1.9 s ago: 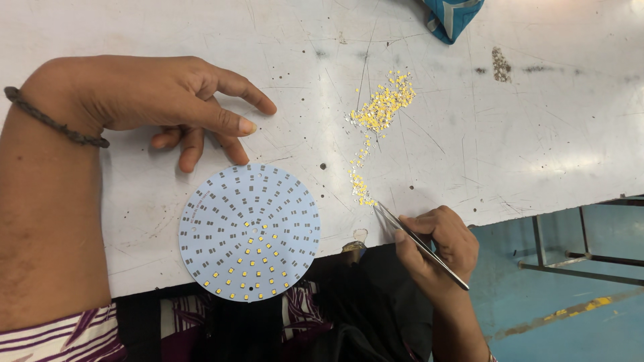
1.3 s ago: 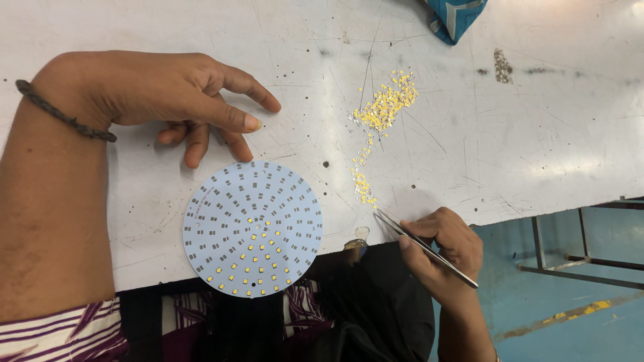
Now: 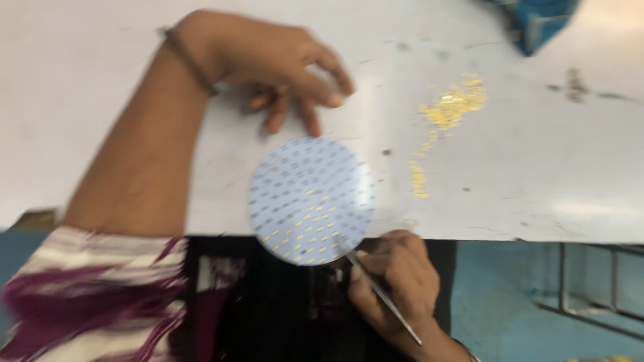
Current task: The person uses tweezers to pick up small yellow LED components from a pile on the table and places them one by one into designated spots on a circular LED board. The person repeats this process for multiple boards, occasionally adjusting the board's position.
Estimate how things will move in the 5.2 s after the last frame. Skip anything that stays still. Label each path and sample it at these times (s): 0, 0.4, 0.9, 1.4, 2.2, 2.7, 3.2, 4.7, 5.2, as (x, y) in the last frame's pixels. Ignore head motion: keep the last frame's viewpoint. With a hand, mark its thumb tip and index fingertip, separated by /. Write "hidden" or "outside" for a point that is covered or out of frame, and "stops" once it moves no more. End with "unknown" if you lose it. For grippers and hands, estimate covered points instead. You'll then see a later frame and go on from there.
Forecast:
metal tweezers: (384, 298) (458, 259) (453, 254) (453, 252) (399, 247) (445, 251) (452, 247) (459, 255) (506, 213)
left hand: (334, 107)/(347, 93) (340, 109)/(340, 94) (338, 113)/(339, 98) (331, 111)/(343, 97) (331, 103)/(339, 83) (332, 100)/(344, 86) (340, 107)/(341, 87) (335, 112)/(340, 96) (343, 98)/(353, 80)
right hand: (356, 264)/(365, 263) (438, 236)/(449, 235) (429, 231)/(442, 233) (429, 229)/(442, 227) (370, 234)/(378, 226) (418, 228)/(424, 224) (430, 222)/(443, 218) (434, 236)/(440, 230) (530, 221)/(513, 228)

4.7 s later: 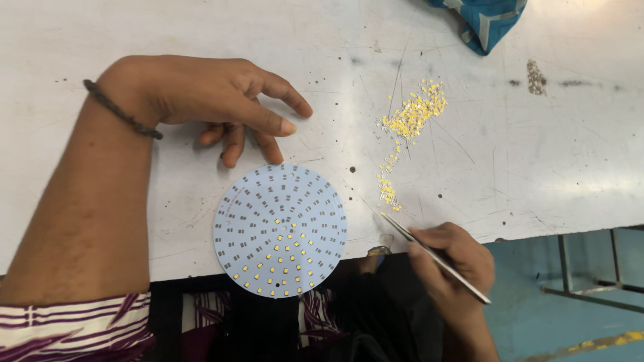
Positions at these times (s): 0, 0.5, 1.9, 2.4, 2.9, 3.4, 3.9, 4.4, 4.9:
metal tweezers: (437, 258) (475, 212) (447, 209) (431, 209) (471, 198) (421, 247) (405, 230) (462, 189) (449, 191)
small yellow LED chip: (383, 214) hidden (312, 234) stops
small yellow LED chip: hidden hidden hidden (377, 173) (359, 209) (340, 246) (327, 226) (322, 230) (322, 230)
left hand: (289, 133)/(300, 114) (294, 120)/(309, 97) (292, 129)/(306, 106) (294, 129)/(307, 111) (293, 130)/(307, 111) (295, 129)/(305, 113) (299, 133)/(307, 113) (303, 132)/(311, 112) (305, 134)/(310, 112)
right hand: (411, 242)/(416, 235) (498, 218)/(483, 227) (421, 196)/(424, 188) (400, 195)/(411, 188) (492, 202)/(473, 209) (391, 251)/(393, 241) (376, 237)/(380, 225) (435, 178)/(436, 171) (421, 183)/(425, 177)

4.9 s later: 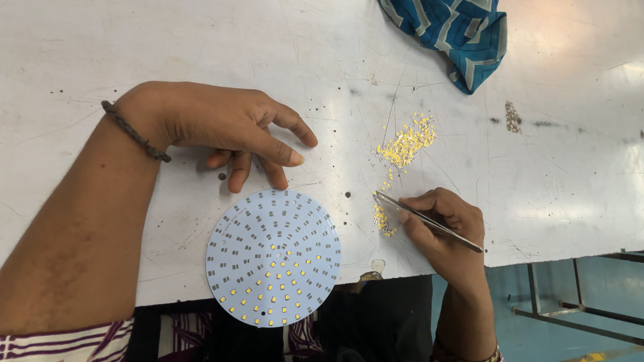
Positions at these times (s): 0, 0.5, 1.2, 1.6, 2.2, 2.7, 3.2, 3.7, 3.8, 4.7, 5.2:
metal tweezers: (430, 222) (395, 264) (433, 235) (430, 237) (426, 236) (397, 269) (397, 261) (388, 271) (386, 270) (433, 234) (430, 233)
small yellow LED chip: (374, 194) (325, 259) stops
small yellow LED chip: hidden hidden hidden hidden (371, 209) (331, 256) (332, 252) stops
left hand: (302, 166)/(304, 140) (287, 170)/(297, 146) (287, 165)/(298, 142) (292, 169)/(299, 144) (295, 168)/(297, 144) (284, 168)/(293, 143) (285, 171)/(294, 143) (284, 170)/(293, 142) (285, 172)/(294, 144) (291, 165)/(298, 142) (293, 167)/(298, 145)
right hand: (404, 213)/(408, 208) (365, 268)/(372, 261) (406, 225)/(406, 217) (404, 230)/(407, 225) (400, 232)/(405, 223) (366, 272)/(374, 263) (365, 265)/(373, 259) (357, 275)/(366, 263) (355, 276)/(364, 263) (409, 232)/(412, 224) (402, 230)/(407, 221)

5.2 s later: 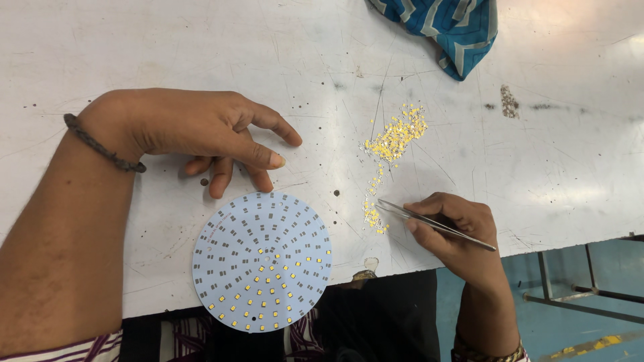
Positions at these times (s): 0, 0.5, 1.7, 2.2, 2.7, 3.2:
metal tweezers: (437, 225) (435, 227) (402, 264) (405, 260) (444, 229) (442, 225)
small yellow LED chip: hidden (375, 204) (331, 260) stops
left hand: (283, 167)/(291, 142) (282, 169)/(291, 141) (275, 164)/(286, 138) (270, 160)/(288, 134) (280, 161)/(291, 135) (287, 163)/(294, 135)
right hand: (407, 223)/(412, 213) (405, 225)/(409, 214) (370, 270)/(377, 259) (378, 265)/(383, 254) (416, 227)/(421, 221) (415, 222)/(420, 214)

